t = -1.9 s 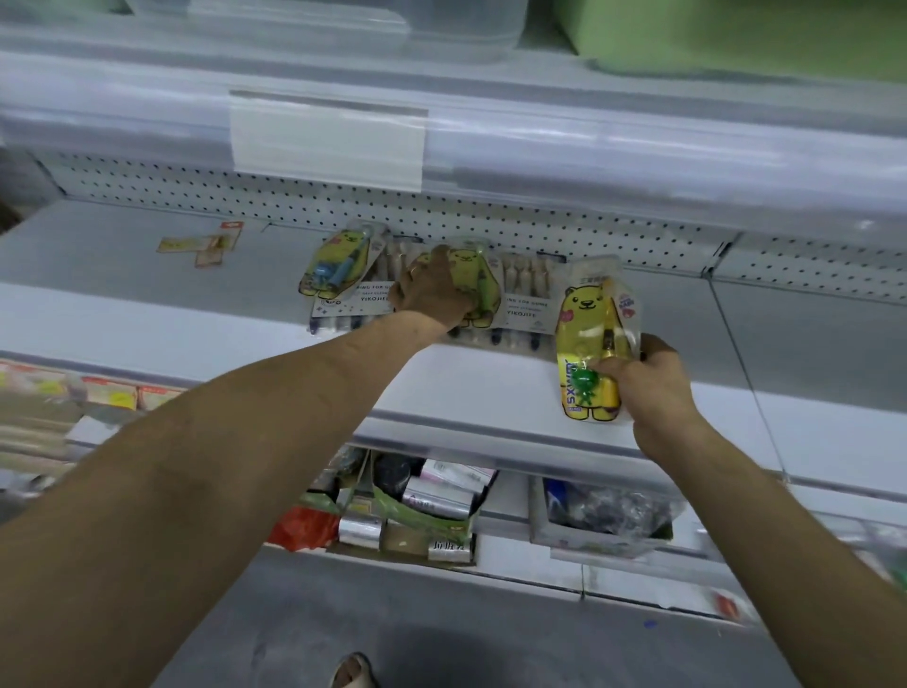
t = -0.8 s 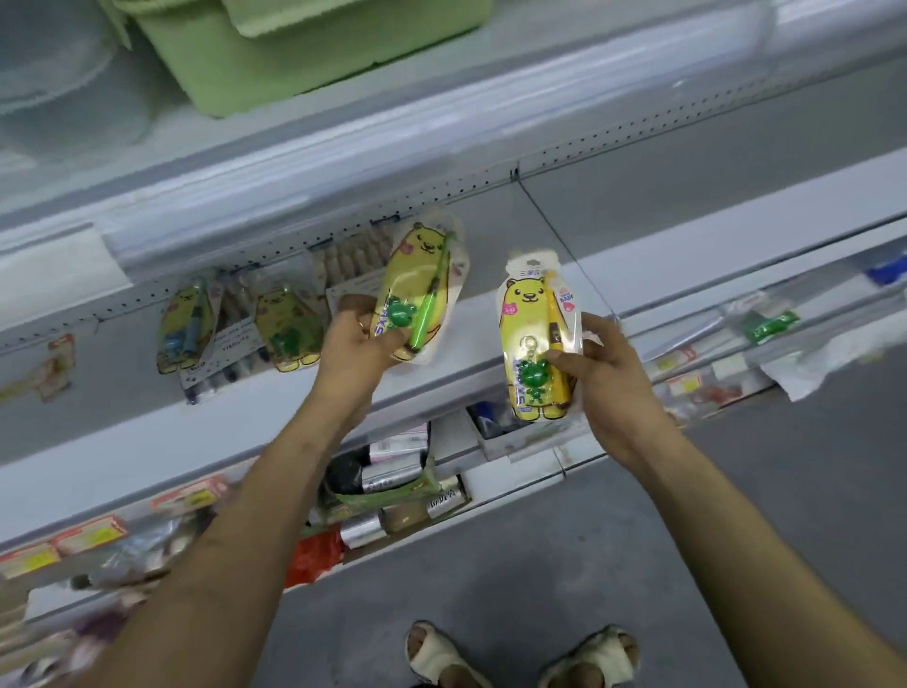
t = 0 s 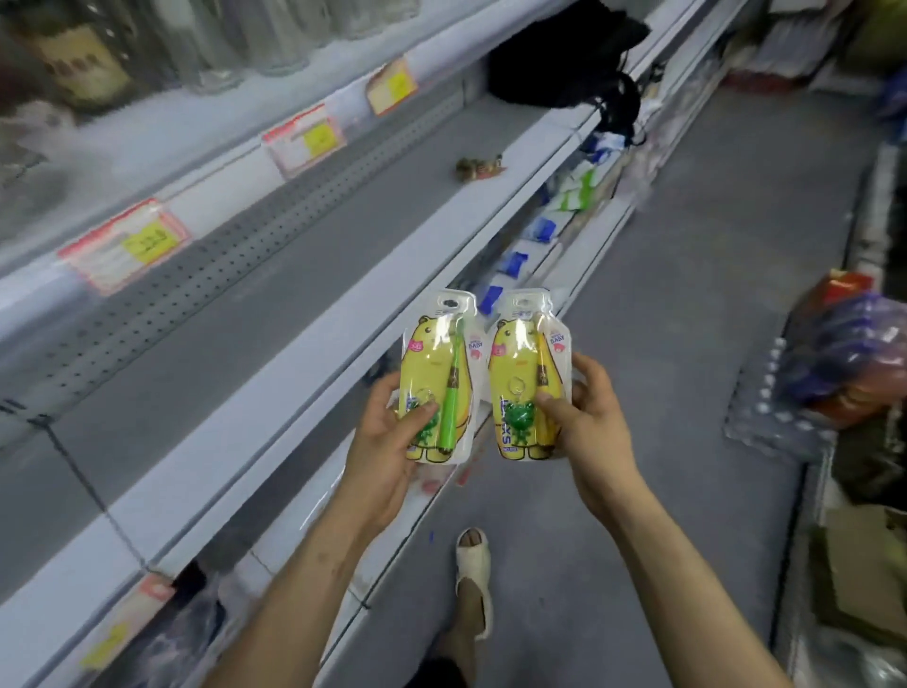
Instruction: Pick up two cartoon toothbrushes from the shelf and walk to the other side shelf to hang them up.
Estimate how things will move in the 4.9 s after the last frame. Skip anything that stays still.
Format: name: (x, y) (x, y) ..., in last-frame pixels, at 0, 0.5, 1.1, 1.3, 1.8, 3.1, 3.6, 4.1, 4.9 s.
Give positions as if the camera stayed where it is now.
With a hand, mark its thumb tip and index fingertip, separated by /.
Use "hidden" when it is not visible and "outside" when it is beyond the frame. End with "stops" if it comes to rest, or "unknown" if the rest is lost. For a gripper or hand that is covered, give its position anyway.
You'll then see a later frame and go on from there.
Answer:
yellow cartoon toothbrush pack: (527, 380) (798, 223) outside outside outside outside outside outside outside
green cartoon toothbrush pack: (438, 382) (706, 181) outside outside outside outside outside outside outside
left hand: (436, 408)/(423, 378) (692, 194)/(696, 184) outside outside outside outside outside outside outside
right hand: (541, 393)/(558, 355) (806, 238)/(839, 216) outside outside outside outside outside outside outside

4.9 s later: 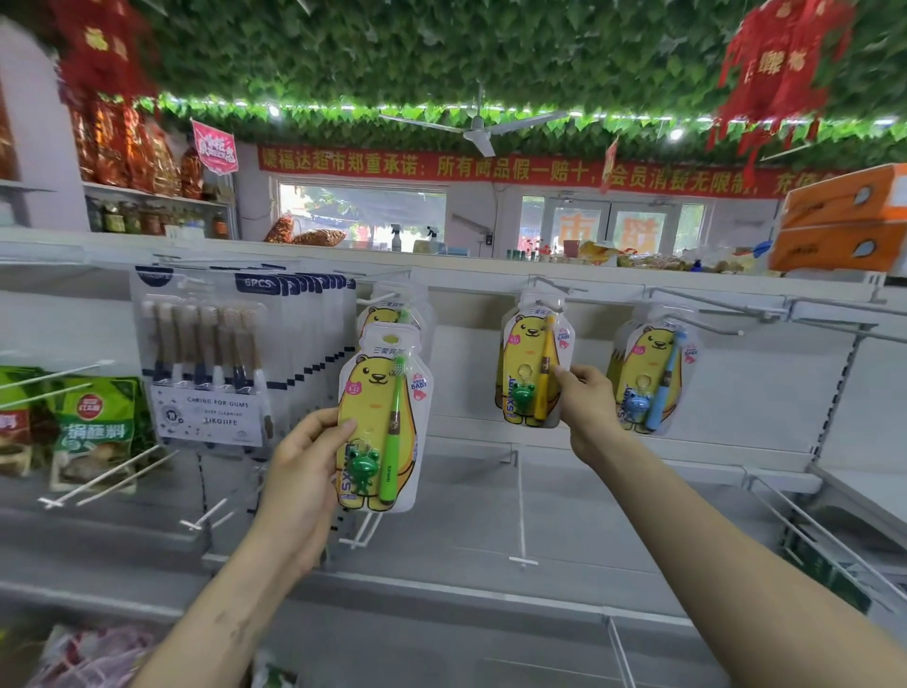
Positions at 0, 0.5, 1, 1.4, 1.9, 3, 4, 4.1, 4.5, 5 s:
green cartoon toothbrush pack: (383, 421) (368, 427) (318, 466) (323, 395) (339, 382) (385, 355) hidden hidden hidden hidden
left hand: (353, 426)/(362, 419) (334, 432)/(343, 426) (291, 447)/(303, 445) (285, 429)/(301, 431) (296, 407)/(315, 410) (354, 358)/(360, 364) outside outside unknown
right hand: (561, 367)/(558, 369) (477, 411)/(471, 408) (351, 450)/(339, 436) (352, 387)/(344, 377) (369, 367)/(364, 358) (400, 344)/(410, 364) outside outside unknown

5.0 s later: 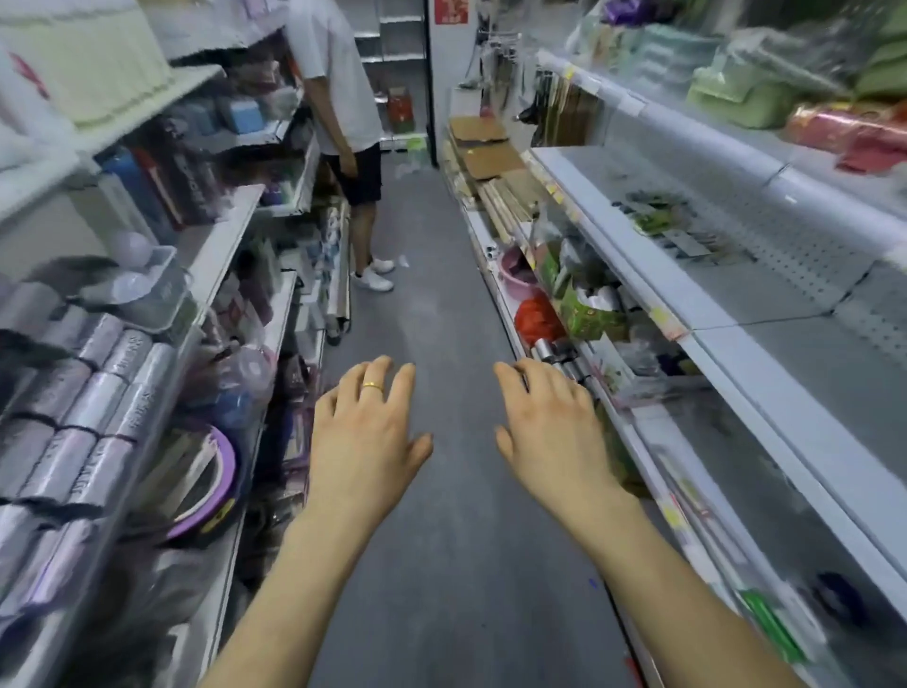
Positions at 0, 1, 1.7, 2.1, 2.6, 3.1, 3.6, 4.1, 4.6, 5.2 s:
green cartoon toothbrush pack: (655, 223) (655, 223) (655, 223) (655, 223) (660, 214) (644, 216) (633, 211) (641, 227) (658, 331) outside
blue cartoon toothbrush pack: (641, 204) (641, 204) (641, 204) (641, 204) (651, 198) (628, 198) (615, 203) (641, 210) (686, 309) outside
left hand: (425, 453)/(402, 383) (509, 199)/(516, 176) (578, 197)/(595, 179) (606, 188)/(615, 182) (639, 195)/(644, 191) (610, 199)/(631, 182) (608, 195)/(612, 198) (631, 202)/(634, 199) (677, 286)/(680, 290) (871, 662)/(875, 687)
right hand: (508, 439)/(506, 375) (550, 219)/(570, 200) (615, 213)/(632, 212) (648, 223)/(652, 229) (653, 213)/(669, 227) (643, 218)/(659, 218) (626, 219)/(637, 216) (629, 236)/(645, 230) (632, 338)/(655, 339) outside

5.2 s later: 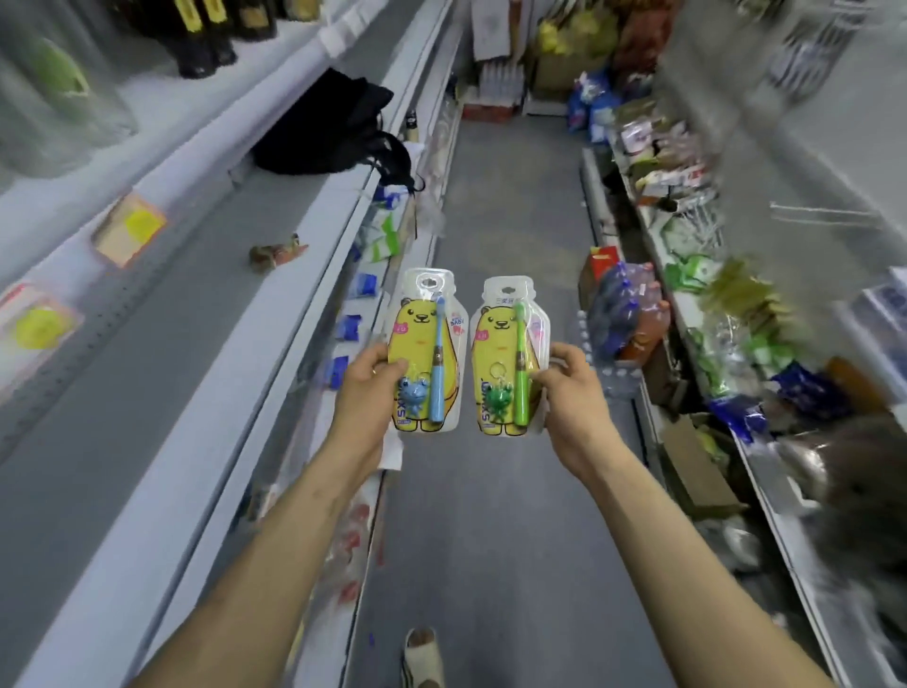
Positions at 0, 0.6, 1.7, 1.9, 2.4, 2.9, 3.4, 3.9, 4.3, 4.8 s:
green cartoon toothbrush pack: (509, 359) (617, 179) outside outside outside outside outside outside stops
blue cartoon toothbrush pack: (425, 353) (559, 175) outside outside outside outside outside outside outside outside
left hand: (403, 365)/(413, 358) (541, 173)/(546, 171) outside outside outside outside outside outside outside outside
right hand: (538, 380)/(532, 353) (635, 184)/(635, 171) outside outside outside outside outside outside outside outside

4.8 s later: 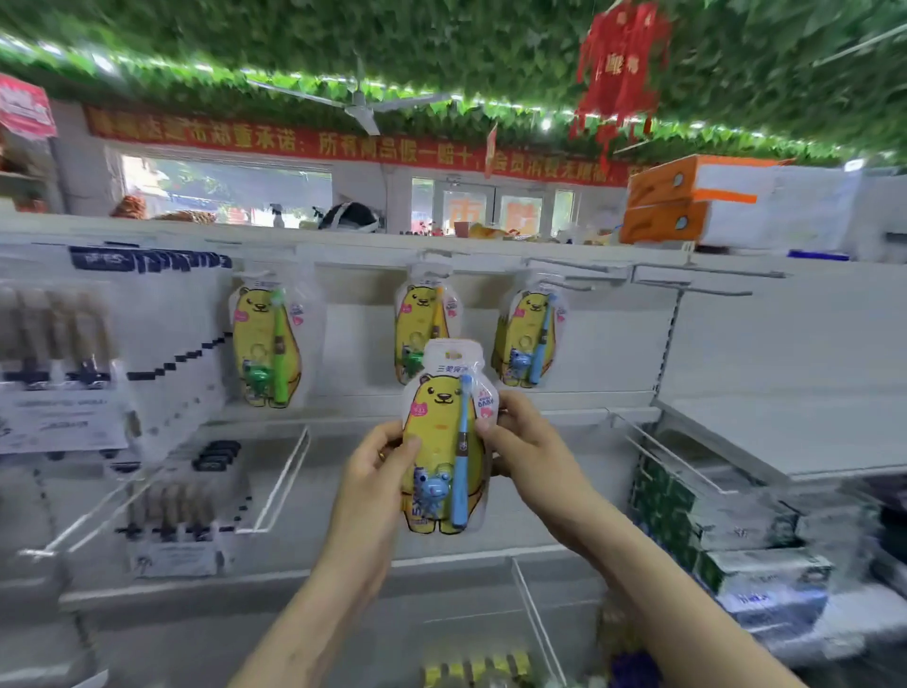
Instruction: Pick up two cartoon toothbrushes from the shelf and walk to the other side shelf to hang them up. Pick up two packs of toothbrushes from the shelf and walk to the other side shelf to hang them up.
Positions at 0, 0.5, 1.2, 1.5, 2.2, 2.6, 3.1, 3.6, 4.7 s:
blue cartoon toothbrush pack: (448, 440) (630, 388) (608, 362) (569, 345) (550, 331) (550, 328) hidden hidden hidden
left hand: (415, 441)/(426, 436) (586, 398)/(587, 397) (564, 367)/(564, 368) (534, 352)/(531, 359) (520, 341)/(512, 342) (613, 390)/(614, 377) outside outside outside
right hand: (483, 418)/(473, 405) (644, 365)/(636, 360) (620, 336)/(614, 333) (583, 331)/(590, 346) (571, 328)/(577, 335) (653, 394)/(652, 385) outside outside outside

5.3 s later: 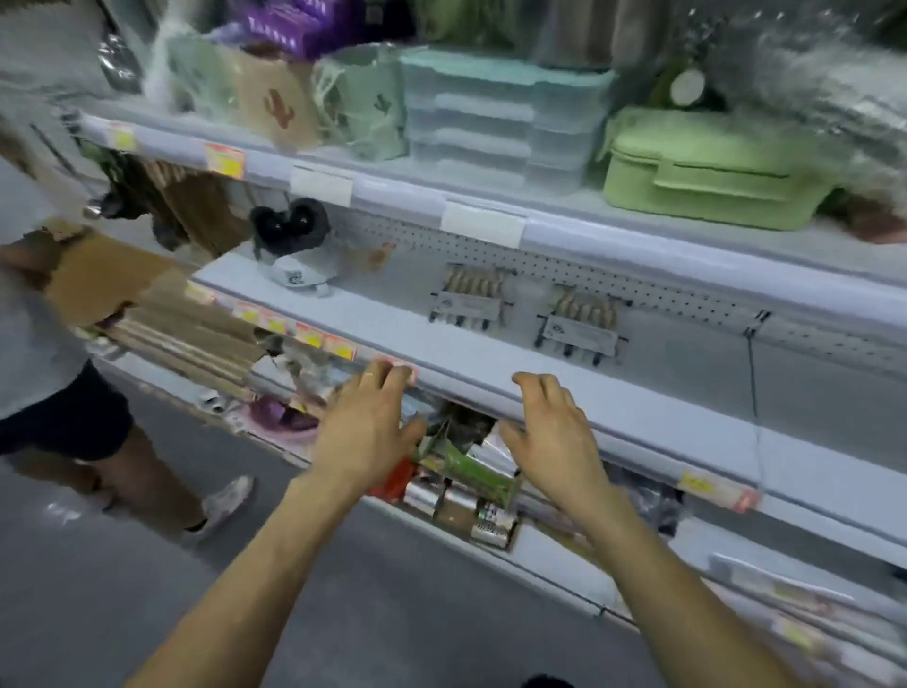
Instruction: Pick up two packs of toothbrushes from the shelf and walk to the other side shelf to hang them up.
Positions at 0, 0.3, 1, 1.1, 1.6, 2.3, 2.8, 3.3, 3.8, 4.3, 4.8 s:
white six-pack of toothbrushes: (472, 296) (472, 296) (472, 296) (473, 299) (487, 304) (476, 316) (478, 327) (654, 429) outside outside hidden
white six-pack of toothbrushes: (582, 326) (582, 326) (582, 326) (582, 327) (569, 328) (565, 341) (584, 369) (811, 566) outside hidden hidden
left hand: (422, 418)/(404, 380) (452, 366)/(441, 339) (458, 308)/(426, 300) (460, 308)/(430, 298) (467, 309)/(445, 294) (464, 301)/(461, 303) (453, 301)/(450, 292) (640, 384)/(636, 391) outside outside unknown
right hand: (505, 422)/(514, 380) (566, 391)/(585, 371) (583, 341)/(623, 356) (585, 341)/(624, 353) (576, 335)/(609, 351) (581, 335)/(586, 340) (606, 384)/(627, 387) (834, 626)/(854, 625) outside unknown

